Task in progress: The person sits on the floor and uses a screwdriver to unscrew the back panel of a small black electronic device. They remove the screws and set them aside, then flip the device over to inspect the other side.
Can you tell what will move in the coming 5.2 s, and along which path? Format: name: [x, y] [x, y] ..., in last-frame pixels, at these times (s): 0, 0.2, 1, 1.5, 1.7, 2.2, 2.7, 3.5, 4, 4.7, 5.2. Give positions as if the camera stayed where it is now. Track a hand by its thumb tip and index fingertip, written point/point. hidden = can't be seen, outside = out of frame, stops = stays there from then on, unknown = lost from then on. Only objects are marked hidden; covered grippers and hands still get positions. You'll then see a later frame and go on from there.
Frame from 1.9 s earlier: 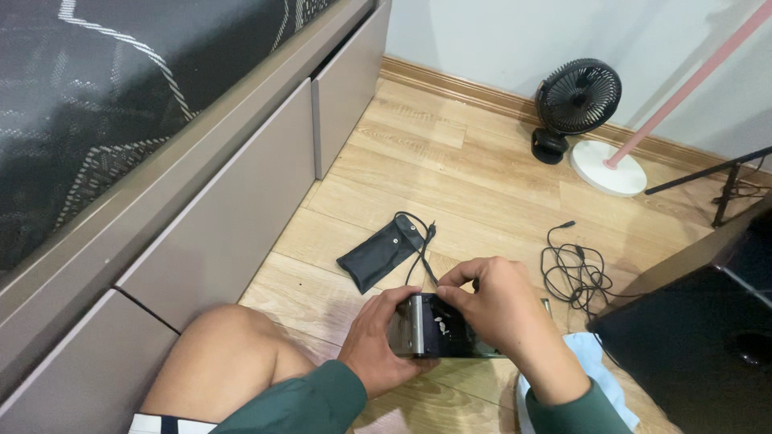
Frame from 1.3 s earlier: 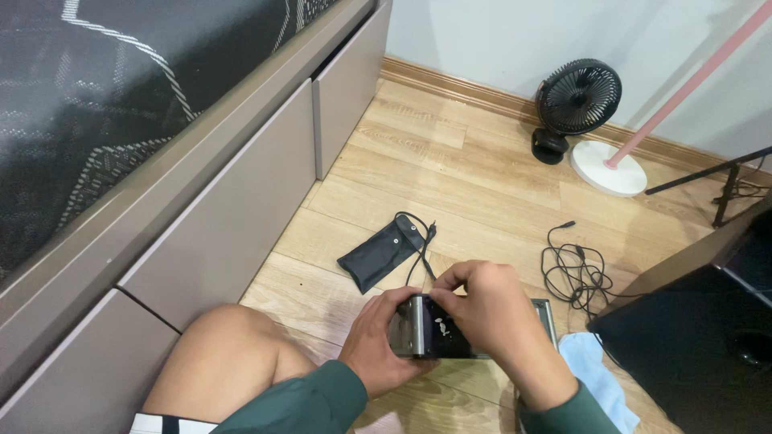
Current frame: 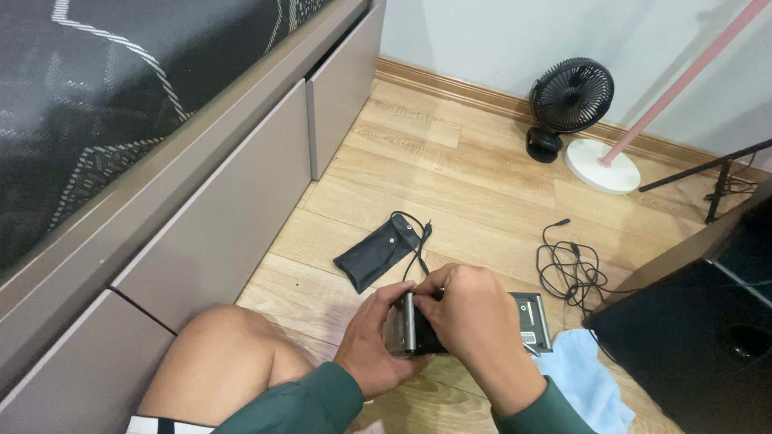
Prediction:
small black electronic device: [458, 324] [455, 325] [474, 324] [466, 324] [464, 325] [464, 324] [466, 322] [465, 323] [461, 323] [459, 332] [446, 322]
black-handled screwdriver: hidden hidden [490, 255] [461, 265] [456, 269] [456, 266] [471, 258] [458, 266] [449, 270] [439, 276] [437, 276]
left hand: [427, 355]/[413, 286] [433, 354]/[416, 287] [434, 354]/[422, 287] [433, 356]/[424, 290] [432, 355]/[423, 289] [435, 356]/[423, 289] [432, 354]/[420, 289] [433, 354]/[422, 290] [433, 353]/[421, 290] [434, 295]/[430, 280] [443, 305]/[433, 289]
right hand: [420, 300]/[419, 301] [420, 301]/[419, 298] [505, 234]/[507, 227] [465, 247]/[465, 243] [459, 249]/[461, 245] [457, 251]/[461, 245] [480, 241]/[481, 235] [464, 250]/[466, 243] [451, 260]/[454, 251] [437, 267]/[435, 260] [446, 265]/[423, 233]

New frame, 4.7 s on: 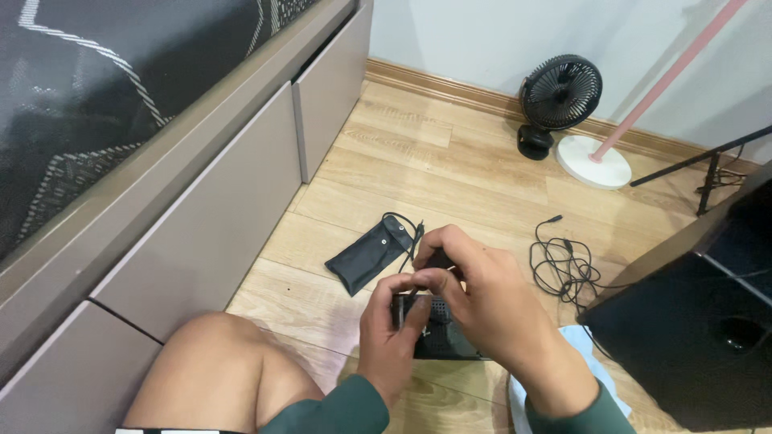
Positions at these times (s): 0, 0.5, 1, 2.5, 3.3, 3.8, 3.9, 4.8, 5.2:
small black electronic device: [451, 333] [438, 323] [452, 322] [454, 333] stops
black-handled screwdriver: [428, 277] [425, 278] [426, 266] [429, 285] [428, 285] [428, 291] stops
left hand: [424, 297]/[421, 282] [434, 306]/[424, 290] [444, 330]/[414, 285] [434, 330]/[417, 294] stops
right hand: [426, 268]/[424, 261] [433, 266]/[410, 234] [446, 252]/[416, 223] [441, 280]/[425, 268] [442, 286]/[428, 265] [448, 290]/[428, 273] [440, 293]/[427, 271] [442, 299]/[429, 282] [455, 294]/[431, 276]

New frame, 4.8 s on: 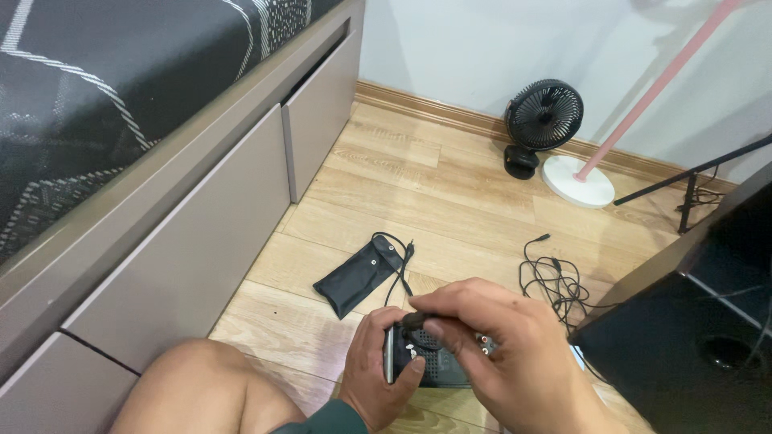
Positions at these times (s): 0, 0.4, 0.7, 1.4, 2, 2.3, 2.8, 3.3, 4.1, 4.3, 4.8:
small black electronic device: [440, 358] [441, 359] [441, 359] [441, 359] [436, 354] [430, 352] [428, 352] [432, 355] [427, 354] stops
black-handled screwdriver: [415, 321] [418, 319] [417, 321] [416, 322] [414, 313] [407, 314] [405, 312] [406, 313] [408, 314] [406, 300] [410, 303]
left hand: [421, 357]/[407, 319] [422, 355]/[408, 317] [422, 355]/[407, 318] [422, 354]/[407, 318] [421, 359]/[406, 317] [425, 366]/[403, 309] [428, 390]/[403, 309] [424, 390]/[403, 312] [420, 389]/[403, 314] stops
right hand: [429, 325]/[416, 307] [443, 320]/[418, 302] [430, 324]/[418, 309] [431, 325]/[421, 311] [471, 326]/[433, 325] [464, 316]/[429, 318] [443, 312]/[409, 306] [424, 307]/[414, 304] [444, 305]/[417, 303] [447, 300]/[421, 306] [462, 307]/[417, 292]

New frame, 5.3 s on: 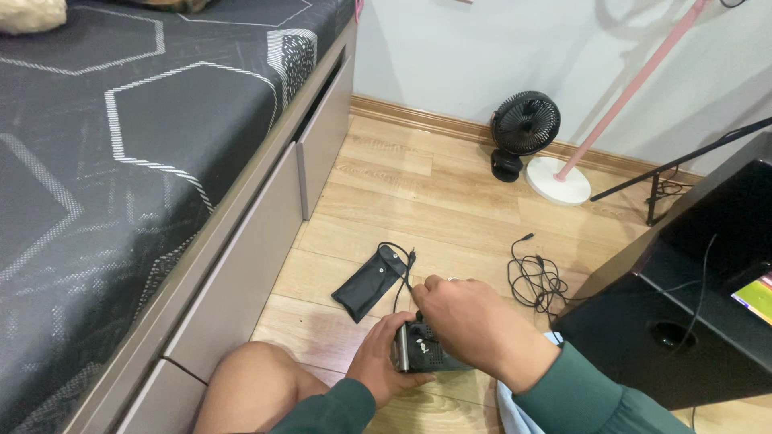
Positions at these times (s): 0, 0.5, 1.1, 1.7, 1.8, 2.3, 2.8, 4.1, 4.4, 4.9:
right hand: [450, 312]/[431, 304] [451, 311]/[432, 303] [454, 312]/[435, 308] [445, 313]/[438, 314] [448, 310]/[433, 309] [451, 316]/[436, 310] [451, 322]/[430, 313] [452, 320]/[432, 309] [448, 313]/[438, 317] [432, 316]/[435, 309]

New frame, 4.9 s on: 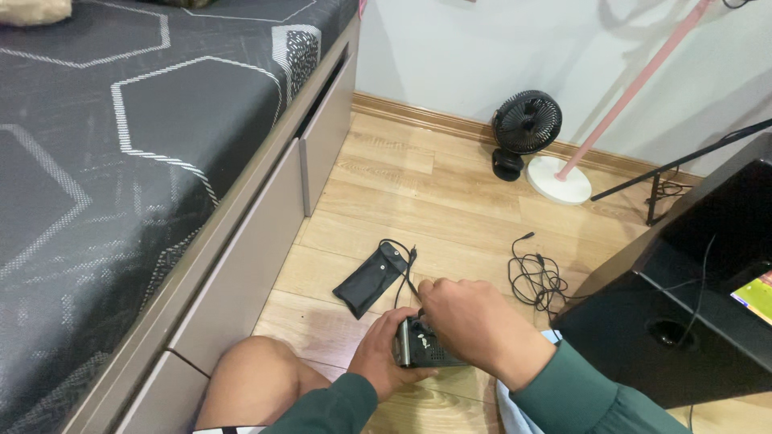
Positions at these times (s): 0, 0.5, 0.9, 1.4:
right hand: [435, 311]/[437, 304] [435, 311]/[441, 306] [436, 312]/[433, 302] [455, 316]/[439, 309]

